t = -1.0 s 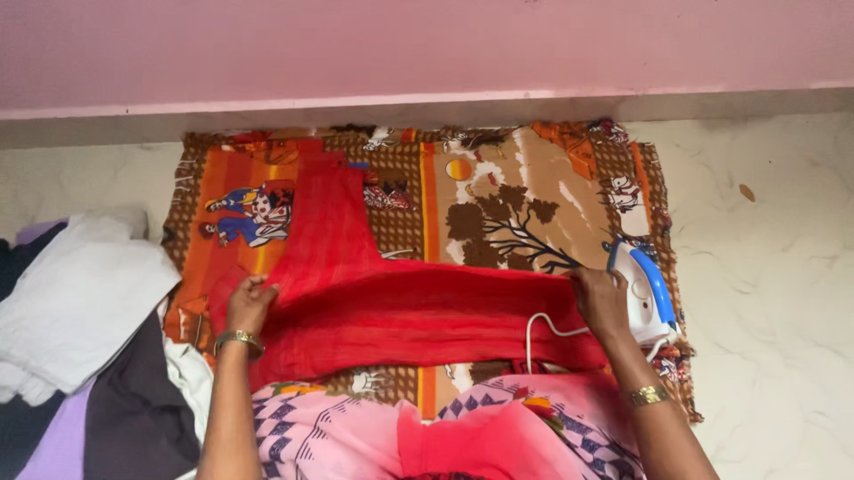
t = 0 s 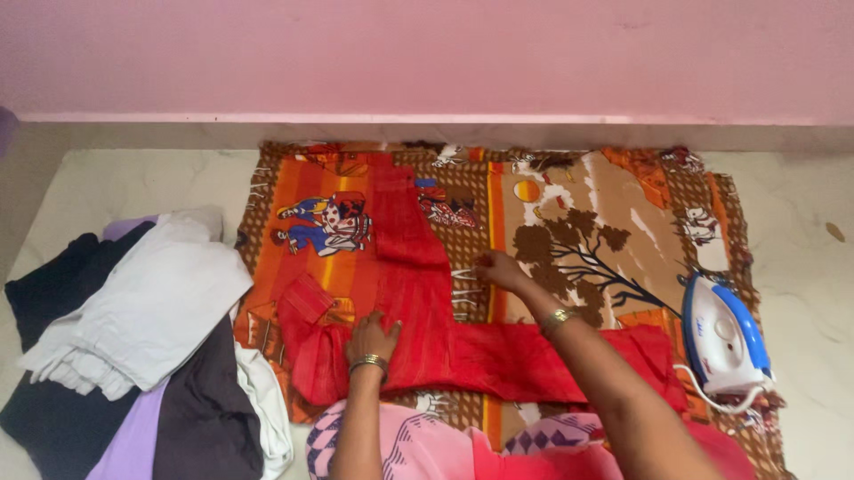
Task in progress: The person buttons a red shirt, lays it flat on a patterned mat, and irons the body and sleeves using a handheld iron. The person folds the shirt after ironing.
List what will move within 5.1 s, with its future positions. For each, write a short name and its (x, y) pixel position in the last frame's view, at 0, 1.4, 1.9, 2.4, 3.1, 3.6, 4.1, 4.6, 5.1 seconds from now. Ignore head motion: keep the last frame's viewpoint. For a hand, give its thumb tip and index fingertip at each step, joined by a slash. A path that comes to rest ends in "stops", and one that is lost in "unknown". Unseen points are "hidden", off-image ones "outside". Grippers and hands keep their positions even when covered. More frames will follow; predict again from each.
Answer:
red shirt: (427, 344) (438, 332) (443, 327) (454, 332) (447, 340) (449, 331) (442, 301) stops
blue and white iron: (723, 333) (723, 333) (723, 333) (728, 325) (722, 327) (602, 309) (439, 344) (415, 332) (423, 323)
left hand: (399, 323)/(377, 312) (383, 315)/(362, 309) (372, 320)/(354, 312) (450, 377)/(436, 350) (405, 341)/(391, 330) (400, 340)/(392, 335) (402, 343)/(392, 339) (408, 345)/(391, 335) (411, 342)/(388, 336)
right hand: (473, 270)/(473, 263) (463, 318)/(470, 302) (485, 334)/(507, 302) (690, 343)/(706, 323) (725, 321)/(755, 306) (615, 313)/(622, 271) (439, 341)/(436, 311) (415, 333)/(416, 296) (418, 317)/(431, 290)

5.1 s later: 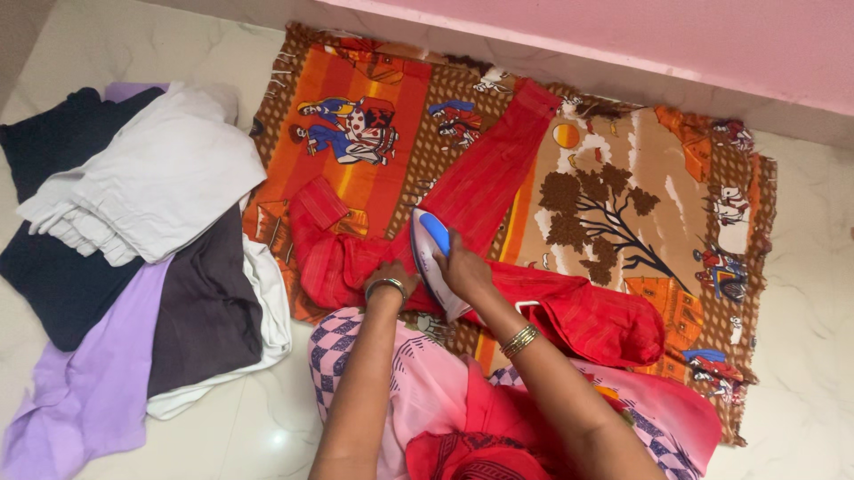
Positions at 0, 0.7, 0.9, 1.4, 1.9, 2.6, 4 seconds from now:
red shirt: (460, 243) (458, 261) (453, 266) (458, 286) (465, 287) (466, 279) (497, 293)
blue and white iron: (438, 260) (452, 240) (459, 228) stops
left hand: (420, 276)/(396, 266) (421, 273)/(396, 265) (419, 273)/(395, 265) (415, 269)/(393, 262) (450, 291)/(437, 281) (525, 302)/(531, 282) (448, 285)/(446, 269)
right hand: (435, 253)/(452, 228) (447, 231)/(462, 231) (451, 219)/(471, 214) (546, 281)/(557, 267) (612, 310)/(611, 304) (631, 277)/(631, 274) (688, 319)/(722, 304)

